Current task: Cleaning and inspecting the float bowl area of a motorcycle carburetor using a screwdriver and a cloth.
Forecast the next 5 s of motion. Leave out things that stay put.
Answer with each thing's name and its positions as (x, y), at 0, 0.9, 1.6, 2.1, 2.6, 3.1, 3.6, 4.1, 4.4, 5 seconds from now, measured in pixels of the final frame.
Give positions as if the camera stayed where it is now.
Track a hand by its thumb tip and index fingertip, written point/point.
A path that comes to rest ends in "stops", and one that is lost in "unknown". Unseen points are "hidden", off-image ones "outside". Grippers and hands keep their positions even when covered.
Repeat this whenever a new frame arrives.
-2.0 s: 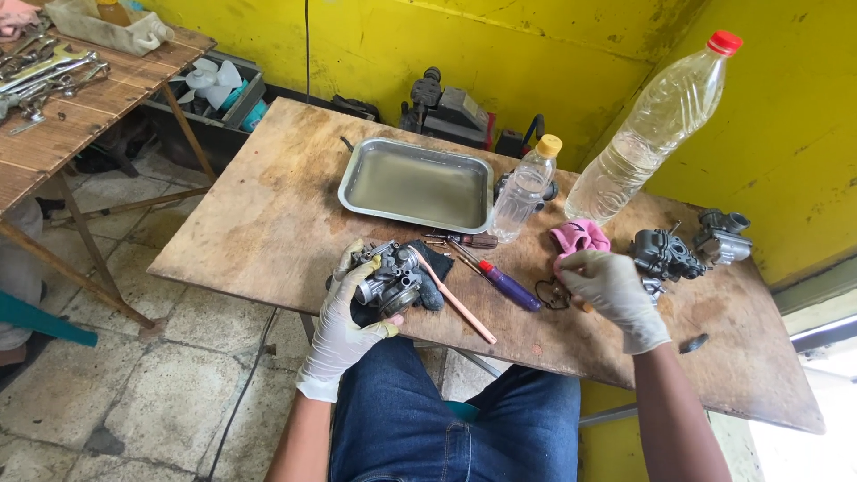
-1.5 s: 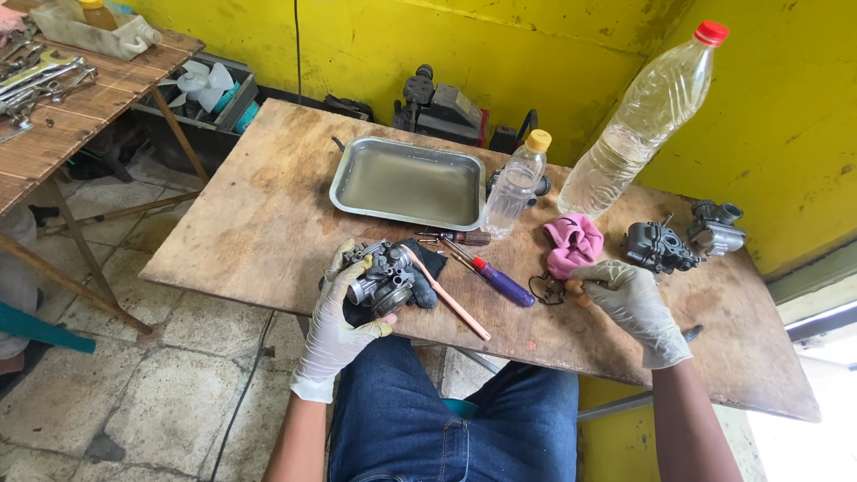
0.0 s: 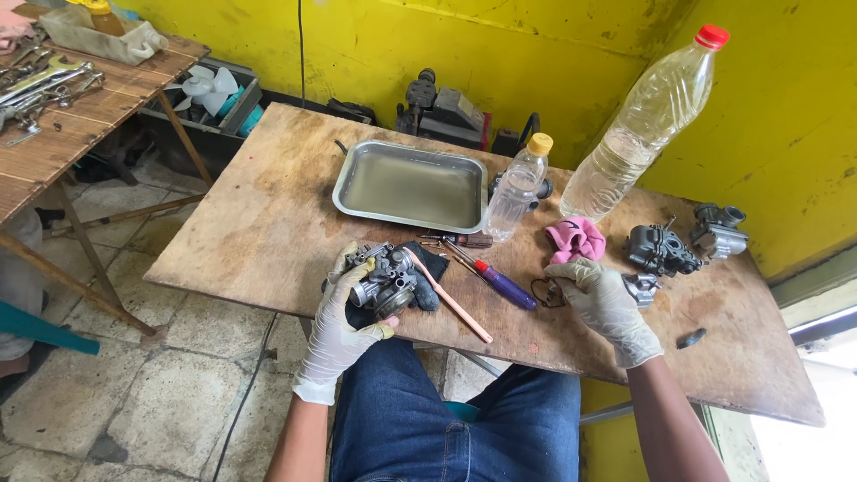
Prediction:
small brass jet: hidden (580, 279) (488, 275) (389, 257) (368, 265) (371, 263) hidden hidden hidden hidden
left hand: (399, 323)/(368, 264) (400, 322)/(369, 265) (399, 321)/(368, 263) (401, 318)/(366, 258) (399, 312)/(354, 254) (384, 287)/(357, 250) (383, 285)/(355, 253) (385, 285)/(361, 256) (384, 287)/(361, 256) (380, 282)/(355, 249)
right hand: (558, 286)/(547, 273) (557, 290)/(558, 278) (487, 285)/(488, 274) (394, 260)/(389, 250) (377, 267)/(370, 263) (380, 274)/(374, 270) (375, 268)/(365, 263) (370, 275)/(368, 265) (372, 272)/(369, 255) (359, 256)/(364, 248)

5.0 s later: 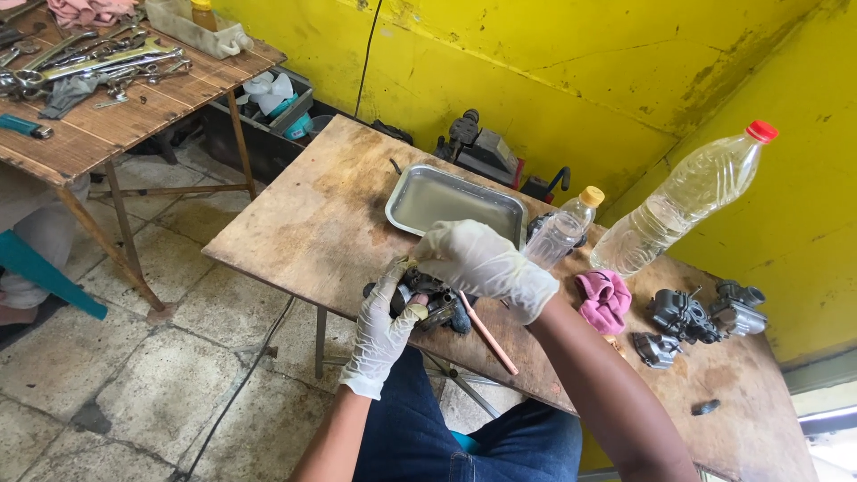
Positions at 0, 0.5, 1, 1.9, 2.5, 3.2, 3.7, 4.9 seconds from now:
purple-handled screwdriver: (535, 309) (535, 309) (535, 309) (535, 309) hidden hidden hidden (574, 291)
small brass jet: hidden hidden hidden (606, 349) (447, 282) (434, 280) hidden hidden
right hand: (411, 266)/(416, 260) (550, 294)/(543, 286) (601, 343)/(593, 337) (588, 353)/(595, 342) (450, 293)/(449, 285) (444, 289)/(433, 282) (449, 274)/(443, 270) (570, 312)/(578, 292)

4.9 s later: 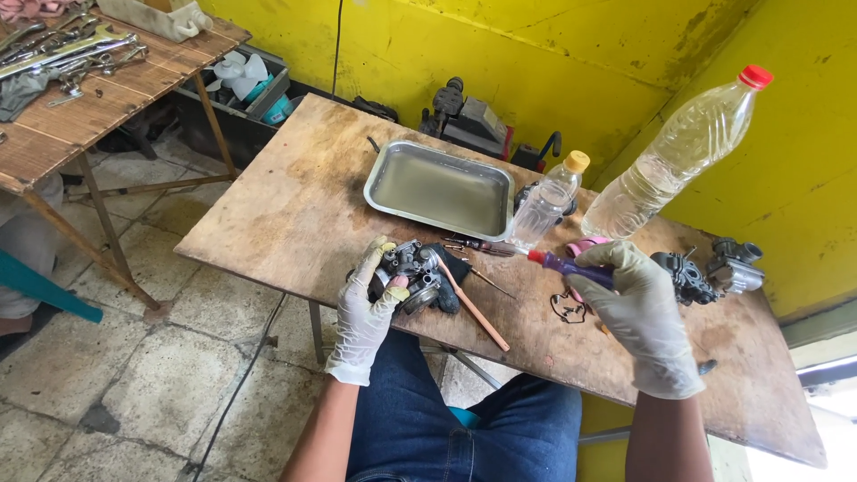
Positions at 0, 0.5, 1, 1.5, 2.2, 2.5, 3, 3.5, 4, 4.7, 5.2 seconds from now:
purple-handled screwdriver: (558, 264) (535, 298) (502, 250) (476, 241) (456, 232) (445, 230) (430, 221) (422, 218) (421, 219) stops
right hand: (558, 285)/(566, 263) (544, 310)/(536, 292) (489, 254)/(495, 224) (488, 242)/(508, 213) (454, 227)/(474, 200) (441, 229)/(453, 180) (415, 212)/(427, 152) (413, 212)/(419, 163) (412, 211)/(418, 160) (407, 218)/(422, 150) (402, 216)/(402, 160)

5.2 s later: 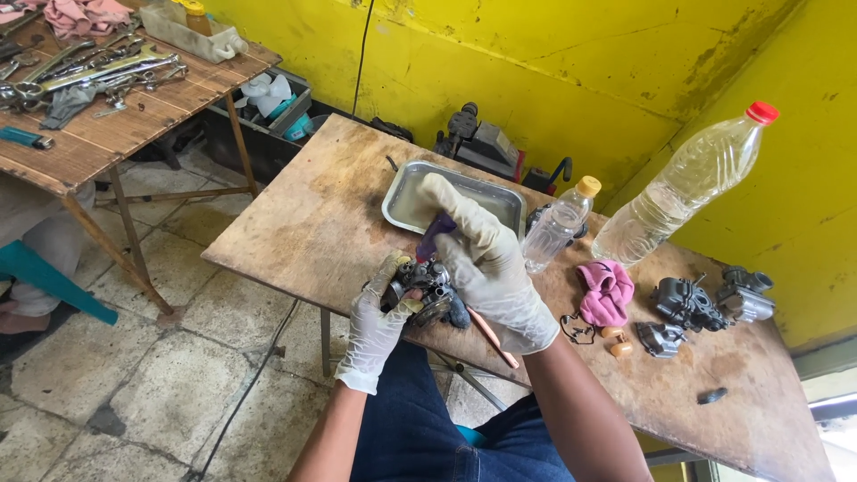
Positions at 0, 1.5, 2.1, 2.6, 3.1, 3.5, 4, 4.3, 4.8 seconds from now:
purple-handled screwdriver: (434, 237) (434, 235) (434, 238) (435, 240) (428, 242) (431, 242) (413, 245) (403, 249) (454, 242)
right hand: (423, 230)/(426, 178) (423, 226)/(431, 183) (428, 231)/(437, 185) (422, 237)/(428, 194) (412, 241)/(415, 202) (423, 239)/(429, 193) (407, 240)/(403, 192) (394, 248)/(394, 204) (470, 222)/(488, 173)

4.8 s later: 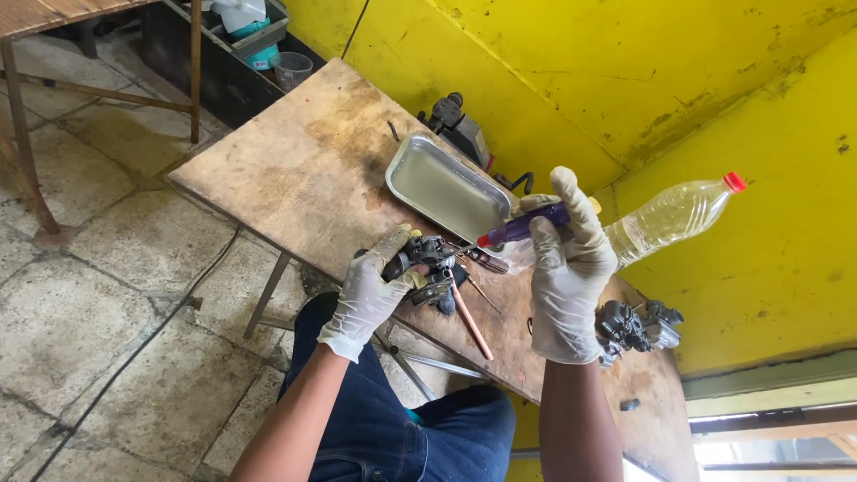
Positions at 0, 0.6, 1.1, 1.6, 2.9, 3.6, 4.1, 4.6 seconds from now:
left hand: (433, 270)/(414, 234) (431, 270)/(414, 234) (431, 270)/(413, 230) (421, 263)/(404, 228) (417, 271)/(404, 236) stops
right hand: (534, 215)/(565, 173) (528, 219)/(558, 178) (508, 219)/(546, 172) (495, 217)/(524, 174) (504, 212)/(535, 173) (509, 208)/(542, 160) (492, 211)/(533, 167) (500, 217)/(538, 174)

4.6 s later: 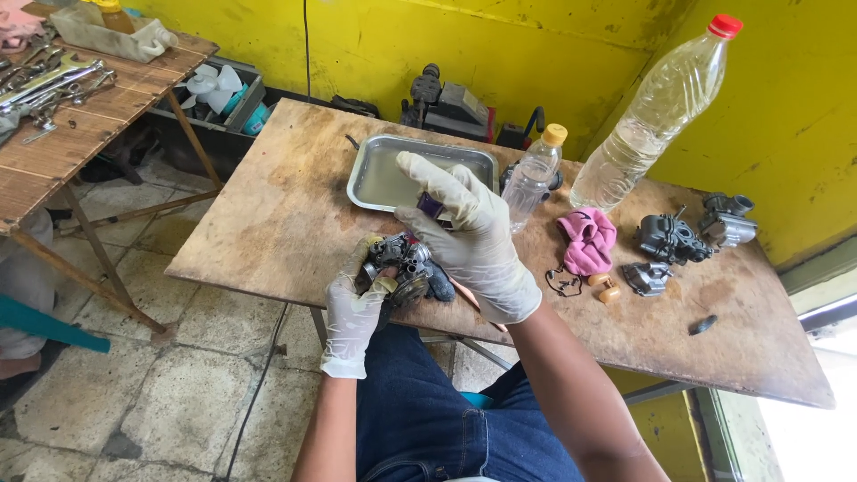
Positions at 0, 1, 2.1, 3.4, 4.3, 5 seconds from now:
purple-handled screwdriver: (424, 212) (420, 207) (418, 208) (445, 181) (456, 255) (472, 271)
right hand: (404, 210)/(415, 154) (403, 197)/(399, 145) (395, 207)/(399, 148) (437, 167)/(462, 91) (456, 265)/(450, 233) (481, 287)/(482, 263)

